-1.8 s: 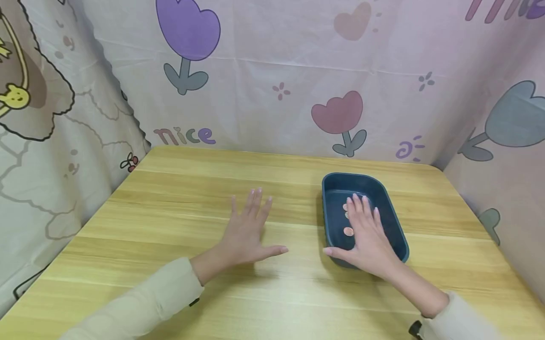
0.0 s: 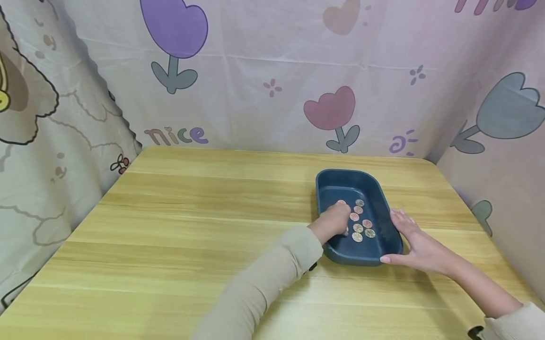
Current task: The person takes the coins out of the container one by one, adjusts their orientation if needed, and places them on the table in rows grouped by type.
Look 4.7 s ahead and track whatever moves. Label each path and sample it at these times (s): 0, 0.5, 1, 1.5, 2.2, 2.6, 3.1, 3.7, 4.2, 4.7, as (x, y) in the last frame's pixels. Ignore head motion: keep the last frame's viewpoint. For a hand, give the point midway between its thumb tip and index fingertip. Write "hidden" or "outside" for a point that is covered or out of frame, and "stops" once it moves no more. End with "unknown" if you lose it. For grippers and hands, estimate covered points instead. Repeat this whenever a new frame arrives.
copper coin: (345, 230) (350, 231) (356, 222) (334, 206) (301, 206) (298, 210) stops
left hand: (342, 228) (345, 228) (345, 222) (326, 206) (290, 210) (290, 212) (288, 209) (317, 193) (347, 207) (358, 239)

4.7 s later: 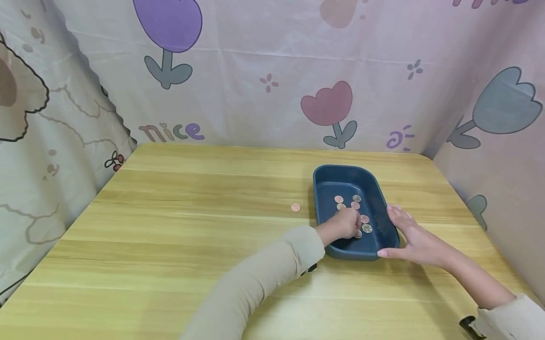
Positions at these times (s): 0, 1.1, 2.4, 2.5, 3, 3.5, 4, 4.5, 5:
gold coin: (358, 233) (353, 234) (320, 214) (314, 214) (295, 228) stops
left hand: (356, 235) (345, 228) (311, 214) (304, 215) (285, 230) (283, 229) (284, 226) (312, 209) (346, 215)

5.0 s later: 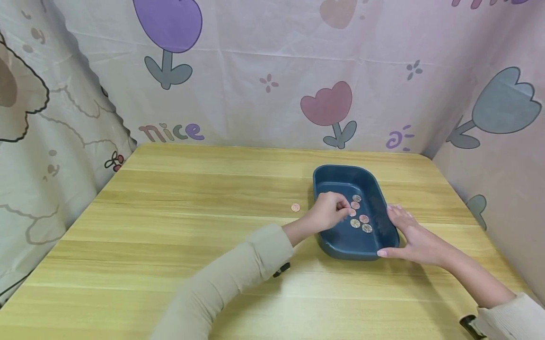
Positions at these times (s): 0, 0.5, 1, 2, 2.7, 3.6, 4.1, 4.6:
gold coin: (355, 224) (355, 224) (356, 224) (354, 233) (352, 223) (302, 216) (279, 225) (274, 229)
left hand: (346, 214) (353, 225) (354, 219) (347, 225) (342, 221) (292, 216) (269, 225) (264, 231)

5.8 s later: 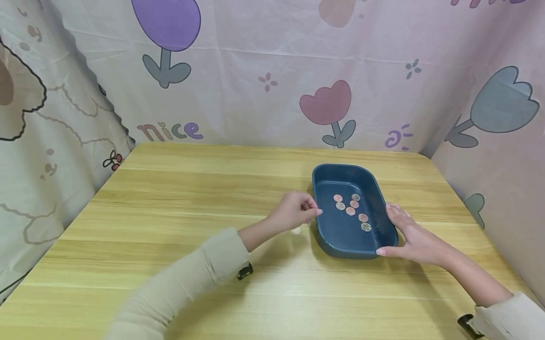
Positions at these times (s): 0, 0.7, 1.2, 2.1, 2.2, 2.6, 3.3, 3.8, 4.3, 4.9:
gold coin: (365, 227) (365, 227) (366, 227) (364, 238) (364, 237) (361, 237) (360, 229) (342, 220) (312, 216) (269, 224)
left hand: (314, 216) (358, 224) (363, 226) (362, 238) (361, 240) (355, 231) (353, 228) (334, 220) (304, 218) (259, 225)

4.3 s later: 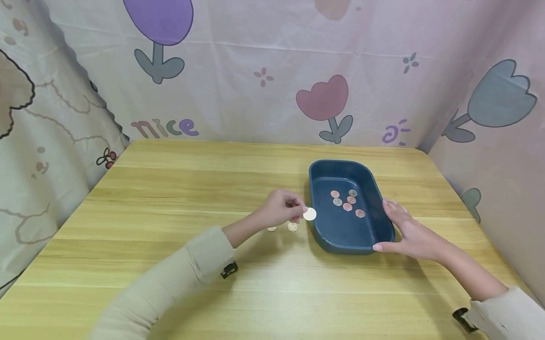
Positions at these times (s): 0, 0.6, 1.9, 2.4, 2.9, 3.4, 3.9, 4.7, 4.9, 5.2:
gold coin: (309, 213) (265, 222) (250, 226) stops
copper coin: (347, 207) (347, 207) (347, 207) (347, 207) (347, 207) (347, 207) (347, 207) (349, 212) (349, 215) (351, 218)
left hand: (301, 215) (256, 223) (240, 221) (279, 197) (323, 196) (348, 198) (346, 206) (347, 210) (345, 214) (345, 217)

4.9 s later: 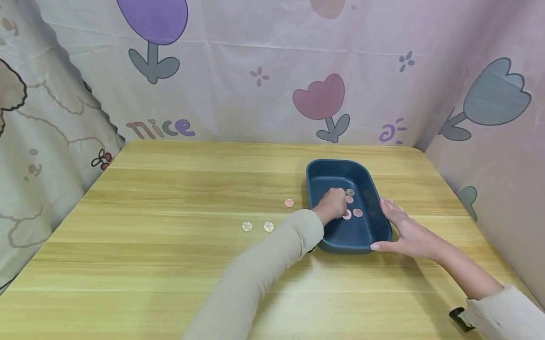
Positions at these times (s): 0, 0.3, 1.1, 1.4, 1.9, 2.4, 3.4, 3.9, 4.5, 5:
copper coin: (347, 214) (348, 217) (346, 213) (326, 203) (286, 201) (268, 203) stops
left hand: (342, 214) (342, 216) (339, 211) (318, 202) (278, 201) (260, 204) (266, 194) (302, 194) (348, 205) (353, 217)

